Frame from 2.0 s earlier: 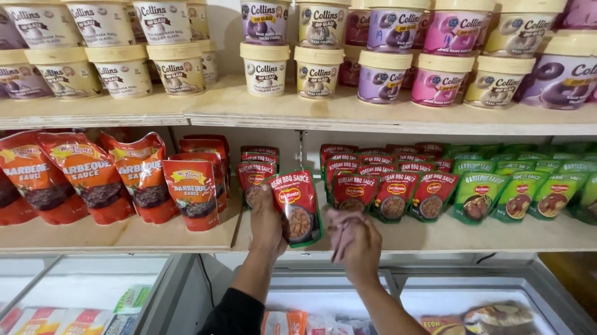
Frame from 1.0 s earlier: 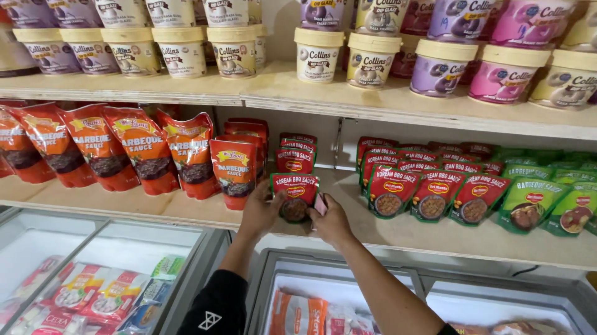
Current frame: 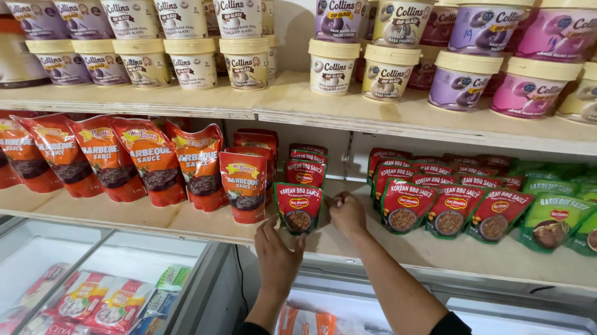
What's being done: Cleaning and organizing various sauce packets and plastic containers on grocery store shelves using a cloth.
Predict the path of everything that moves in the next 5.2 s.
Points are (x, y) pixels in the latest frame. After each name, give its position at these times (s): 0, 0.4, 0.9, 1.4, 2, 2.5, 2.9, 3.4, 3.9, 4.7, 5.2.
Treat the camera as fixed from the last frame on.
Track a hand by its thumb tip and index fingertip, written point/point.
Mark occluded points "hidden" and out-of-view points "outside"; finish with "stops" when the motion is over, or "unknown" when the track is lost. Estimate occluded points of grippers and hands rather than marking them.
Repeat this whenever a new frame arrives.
pink cloth: (339, 202) hidden hidden hidden hidden hidden hidden hidden (394, 231) (390, 222) (376, 260)
red Korean BBQ sauce pouch: (406, 207) (406, 207) (406, 207) (406, 207) (406, 207) (406, 207) (406, 207) (406, 207) (406, 207) (372, 240) (368, 226)
left hand: (303, 233)/(273, 215) (309, 235)/(279, 216) (309, 234)/(277, 215) (309, 234)/(276, 210) (309, 234)/(276, 210) (308, 235)/(274, 210) (310, 239)/(275, 212) (310, 236)/(275, 211) (382, 233)/(370, 217) (359, 222)/(371, 220) (342, 201)/(366, 196)
right hand: (334, 205)/(333, 204) (323, 201)/(313, 199) (320, 206)/(313, 202) (328, 187)/(325, 185) (320, 190)/(318, 184) (329, 176)/(328, 171) (316, 176)/(315, 169) (326, 180)/(322, 172) (386, 232)/(384, 220) (397, 234)/(382, 208) (378, 250)/(359, 240)

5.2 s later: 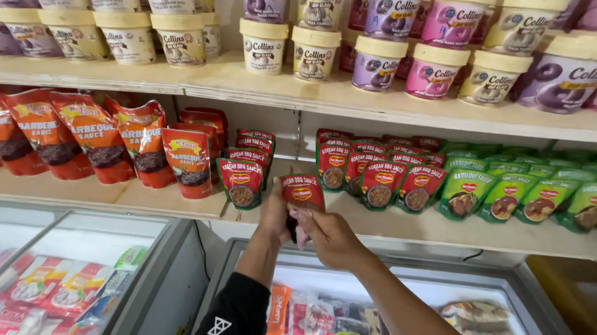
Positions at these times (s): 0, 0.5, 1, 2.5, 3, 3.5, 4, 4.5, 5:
pink cloth: (302, 228) (282, 234) hidden hidden (319, 234) (314, 230) (310, 223) (307, 221) (299, 219)
red Korean BBQ sauce pouch: (302, 200) (292, 201) (303, 226) (323, 215) (328, 188) (302, 193) (297, 193) (295, 175) (293, 158)
left hand: (276, 178)/(299, 173) (262, 178)/(282, 170) (308, 180)/(325, 207) (316, 165)/(334, 172) (294, 156)/(309, 171) (311, 215)/(296, 214) (298, 221)/(279, 210) (305, 218)/(293, 221) (302, 215)/(292, 218)
right hand: (302, 219)/(289, 211) (283, 230)/(277, 211) (299, 200)/(300, 183) (329, 201)/(322, 186) (325, 198)/(324, 204) (320, 183)/(314, 182) (305, 204)/(306, 187) (312, 169)/(319, 170) (310, 157)/(307, 158)

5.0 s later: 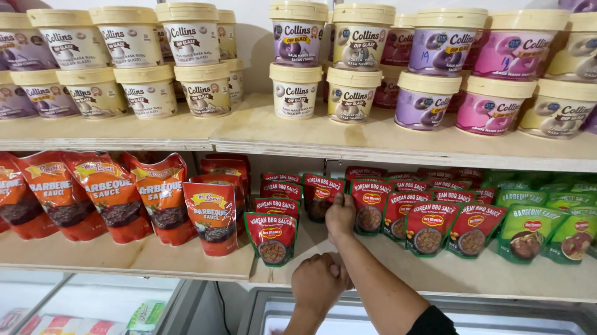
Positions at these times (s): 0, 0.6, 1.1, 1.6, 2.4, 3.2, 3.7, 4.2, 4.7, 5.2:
pink cloth: (338, 270) (336, 272) (338, 271) (333, 255) (366, 220) (340, 222) (350, 275) (390, 235) (408, 240) (353, 261)
red Korean BBQ sauce pouch: (369, 205) (369, 205) (369, 205) (369, 205) (356, 230) (337, 266) (350, 250) (367, 279) (368, 276) (363, 255)
left hand: (342, 265)/(330, 268) (342, 266)/(332, 269) (347, 267)/(331, 268) (328, 242)/(324, 254) (352, 235)/(354, 228) (327, 215)/(350, 213) (321, 222)/(347, 228) (341, 235)/(365, 246) (337, 233)/(365, 236) (334, 226)/(344, 230)
right hand: (339, 193)/(335, 194) (331, 189)/(326, 191) (328, 191)/(332, 187) (333, 215)/(328, 217) (365, 240)/(367, 230) (334, 246)/(330, 222) (351, 298)/(343, 277) (380, 263)/(378, 242) (420, 252)/(404, 230) (377, 261)/(371, 247)

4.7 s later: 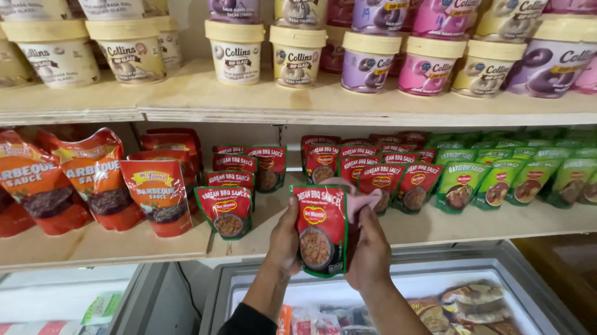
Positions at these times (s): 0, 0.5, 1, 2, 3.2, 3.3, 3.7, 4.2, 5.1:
pink cloth: (358, 198) (309, 222) (264, 244) (258, 250) (297, 229) (307, 229) (330, 210) (343, 205) hidden
red Korean BBQ sauce pouch: (319, 230) (316, 211) (298, 191) (268, 179) (266, 172) stops
red Korean BBQ sauce pouch: (323, 163) (323, 163) (323, 163) (323, 163) (323, 163) (323, 163) (323, 163) (323, 177) (316, 255)
left hand: (293, 196)/(320, 198) (291, 190)/(302, 194) (306, 224)/(303, 218) (308, 234)/(303, 232) (289, 212)/(294, 207) (293, 201)/(294, 195) (319, 179)/(297, 161) (308, 181)/(303, 188) (296, 208)/(331, 208)
right hand: (369, 208)/(356, 190) (332, 220)/(326, 208) (310, 189)/(310, 188) (278, 197)/(278, 186) (298, 195)/(291, 206) (301, 207)/(295, 202) (340, 201)/(337, 194) (347, 201)/(354, 201) (308, 206)/(310, 177)

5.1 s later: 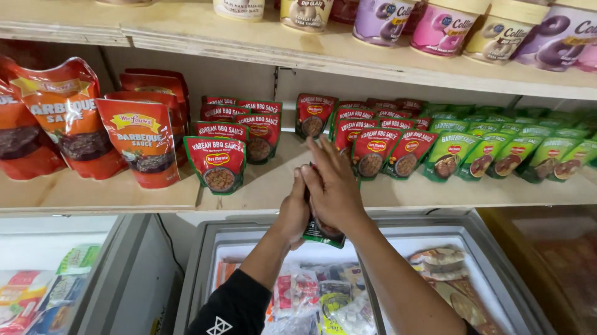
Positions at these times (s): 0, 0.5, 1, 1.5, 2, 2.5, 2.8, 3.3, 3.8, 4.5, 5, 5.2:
pink cloth: hidden hidden hidden hidden hidden (282, 248) (279, 250) (273, 254) (267, 257) (289, 230) (328, 196) (333, 187)
red Korean BBQ sauce pouch: (320, 214) (310, 198) (326, 209) (317, 190) (301, 168) (277, 163) (261, 154) (263, 155) (264, 157) (265, 147) stops
left hand: (293, 171)/(328, 174) (299, 168)/(321, 179) (308, 173)/(320, 175) (296, 163)/(295, 173) (278, 183)/(263, 167) (287, 205)/(268, 177) (282, 199)/(261, 175) (281, 201)/(262, 180) (279, 202)/(262, 187) (285, 186)/(288, 186) (316, 135)/(293, 123) (315, 129)/(298, 119)
right hand: (307, 169)/(311, 138) (323, 176)/(318, 150) (339, 195)/(317, 192) (343, 180)/(331, 178) (323, 158)/(317, 165) (300, 152)/(295, 154) (279, 146)/(274, 154) (265, 176)/(271, 161) (267, 178)/(275, 164) (285, 186)/(286, 184) (338, 183)/(338, 176) (334, 185)/(338, 171)

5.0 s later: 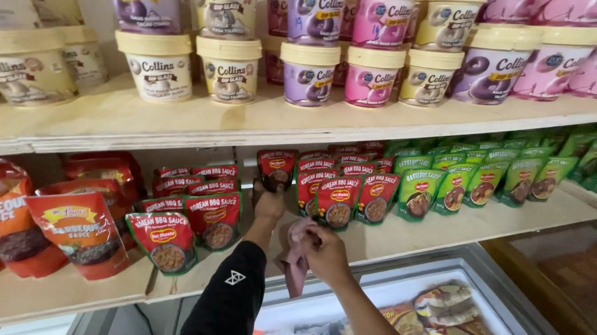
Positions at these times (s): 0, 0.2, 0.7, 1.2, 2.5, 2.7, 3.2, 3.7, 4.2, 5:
pink cloth: (298, 253) (299, 244) (297, 253) (256, 283) (289, 306) (282, 287) (266, 246) (260, 254) (261, 255) (325, 229)
red Korean BBQ sauce pouch: (276, 169) (279, 172) (259, 193) (257, 259) (254, 279) (254, 272) (232, 241) (227, 242) (227, 241) (215, 244)
left hand: (282, 187)/(258, 178) (280, 181)/(262, 173) (264, 200)/(262, 197) (219, 259)/(266, 255) (217, 265)/(242, 264) (222, 255)/(229, 252) (196, 234)/(196, 228) (184, 227)/(185, 226) (187, 234)/(175, 224) (301, 207)/(287, 194)
right hand: (306, 238)/(305, 230) (300, 242)/(301, 226) (300, 244)/(300, 233) (268, 288)/(271, 291) (289, 301)/(274, 298) (282, 285)/(276, 283) (250, 249)/(258, 241) (244, 267)/(251, 244) (245, 264)/(255, 243) (329, 241)/(330, 229)

